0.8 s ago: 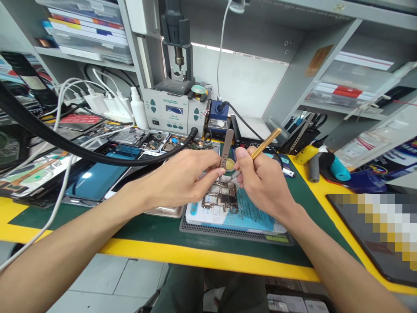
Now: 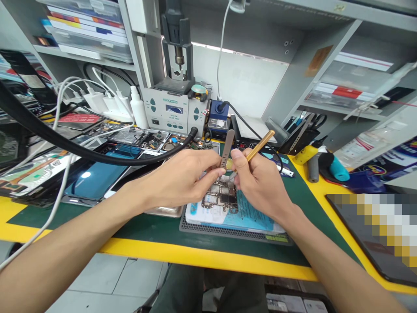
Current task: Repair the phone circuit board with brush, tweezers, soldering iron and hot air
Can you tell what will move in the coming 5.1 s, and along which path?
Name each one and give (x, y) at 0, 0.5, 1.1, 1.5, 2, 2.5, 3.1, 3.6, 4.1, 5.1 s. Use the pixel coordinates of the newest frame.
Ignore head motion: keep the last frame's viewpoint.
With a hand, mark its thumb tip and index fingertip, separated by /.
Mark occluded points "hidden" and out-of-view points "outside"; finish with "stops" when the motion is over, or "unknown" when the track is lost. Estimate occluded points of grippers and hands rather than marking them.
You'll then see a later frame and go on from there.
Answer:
metal tweezers: (226, 153) (226, 153) (226, 153) (226, 154) (226, 153) (221, 149) stops
left hand: (221, 171)/(208, 179) (222, 171)/(209, 178) (221, 172)/(208, 179) (221, 172)/(208, 178) (221, 172)/(208, 179) (219, 167)/(214, 173) (214, 165)/(201, 174) stops
right hand: (232, 152)/(236, 172) (234, 150)/(235, 171) (237, 156)/(236, 175) (237, 155)/(236, 174) (236, 152)/(235, 171) (233, 153)/(232, 172) (229, 154)/(231, 174) (226, 155)/(228, 175) stops

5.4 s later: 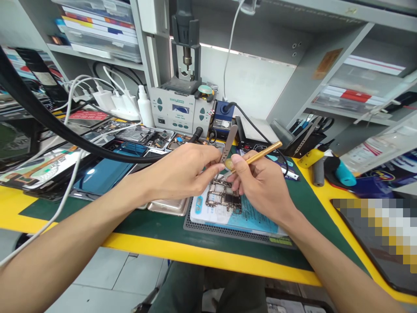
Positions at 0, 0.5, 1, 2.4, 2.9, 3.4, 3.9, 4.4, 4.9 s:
metal tweezers: (227, 150) (226, 150) (227, 150) (225, 150) (225, 150) (224, 150) (219, 142) (218, 148) (213, 140)
gold-handled precision knife: (254, 158) (254, 158) (254, 157) (252, 159) (250, 160) (255, 159) (261, 161) (280, 159) (290, 152)
left hand: (219, 166)/(207, 174) (220, 166)/(207, 174) (220, 166)/(208, 174) (218, 165)/(208, 173) (217, 165)/(207, 173) (218, 165)/(207, 173) (225, 156)/(220, 167) (229, 160)/(229, 164) (226, 149)/(221, 154)
right hand: (232, 157)/(232, 175) (232, 158)/(232, 174) (231, 157)/(231, 174) (231, 157)/(231, 176) (230, 158)/(229, 174) (234, 154)/(233, 172) (257, 146)/(243, 169) (276, 143)/(252, 169) (282, 137)/(266, 162)

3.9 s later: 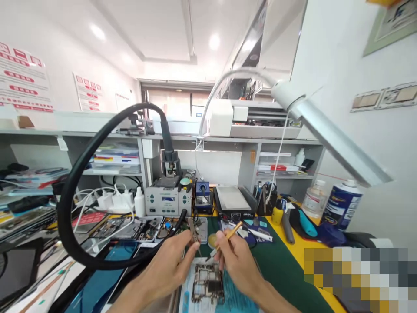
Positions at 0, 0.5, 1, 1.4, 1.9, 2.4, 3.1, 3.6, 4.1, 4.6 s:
metal tweezers: (194, 232) (194, 237) (190, 230) (189, 230) (191, 229) (192, 230) (198, 231) (201, 231) stops
gold-handled precision knife: (225, 241) (234, 238) (238, 231) (237, 230) (236, 231) (231, 235) (229, 236) stops
left hand: (198, 245)/(198, 254) (202, 247)/(204, 249) (199, 238)/(199, 239) (199, 237)/(196, 244) (201, 240)/(194, 250) (202, 242)/(201, 248) (206, 245)/(201, 258) (207, 249)/(202, 261) (207, 250)/(204, 262) (207, 249)/(205, 258)
right hand: (217, 232)/(216, 250) (225, 229)/(221, 249) (228, 224)/(229, 240) (227, 224)/(229, 239) (224, 226)/(226, 242) (220, 231)/(222, 248) (217, 232)/(220, 250) stops

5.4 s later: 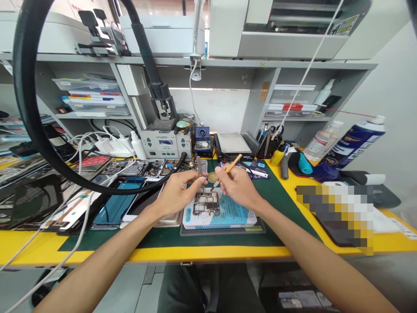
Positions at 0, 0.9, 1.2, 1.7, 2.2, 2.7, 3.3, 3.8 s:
left hand: (206, 179)/(205, 188) (206, 180)/(202, 191) (206, 180)/(203, 189) (206, 180)/(204, 188) (206, 180)/(203, 188) (205, 181)/(202, 185) (203, 174)/(213, 172) (205, 169)/(220, 165)
right hand: (216, 167)/(219, 183) (213, 171)/(217, 182) (213, 171)/(216, 181) (213, 170)/(216, 180) (217, 166)/(217, 176) (219, 164)/(220, 174) (236, 164)/(217, 176) (226, 178)/(215, 174)

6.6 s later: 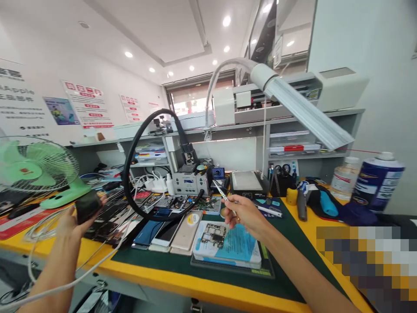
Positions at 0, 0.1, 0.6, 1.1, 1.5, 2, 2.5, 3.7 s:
black smartphone: (88, 207) (90, 206) (99, 205) (98, 205) (97, 206) (99, 204) (102, 208) (106, 206)
left hand: (76, 204)/(94, 194) (77, 205)/(95, 194) (87, 202)/(105, 195) (86, 202)/(104, 196) (84, 203)/(103, 196) (87, 200)/(100, 197) (93, 209)/(105, 199) (101, 215)/(109, 199)

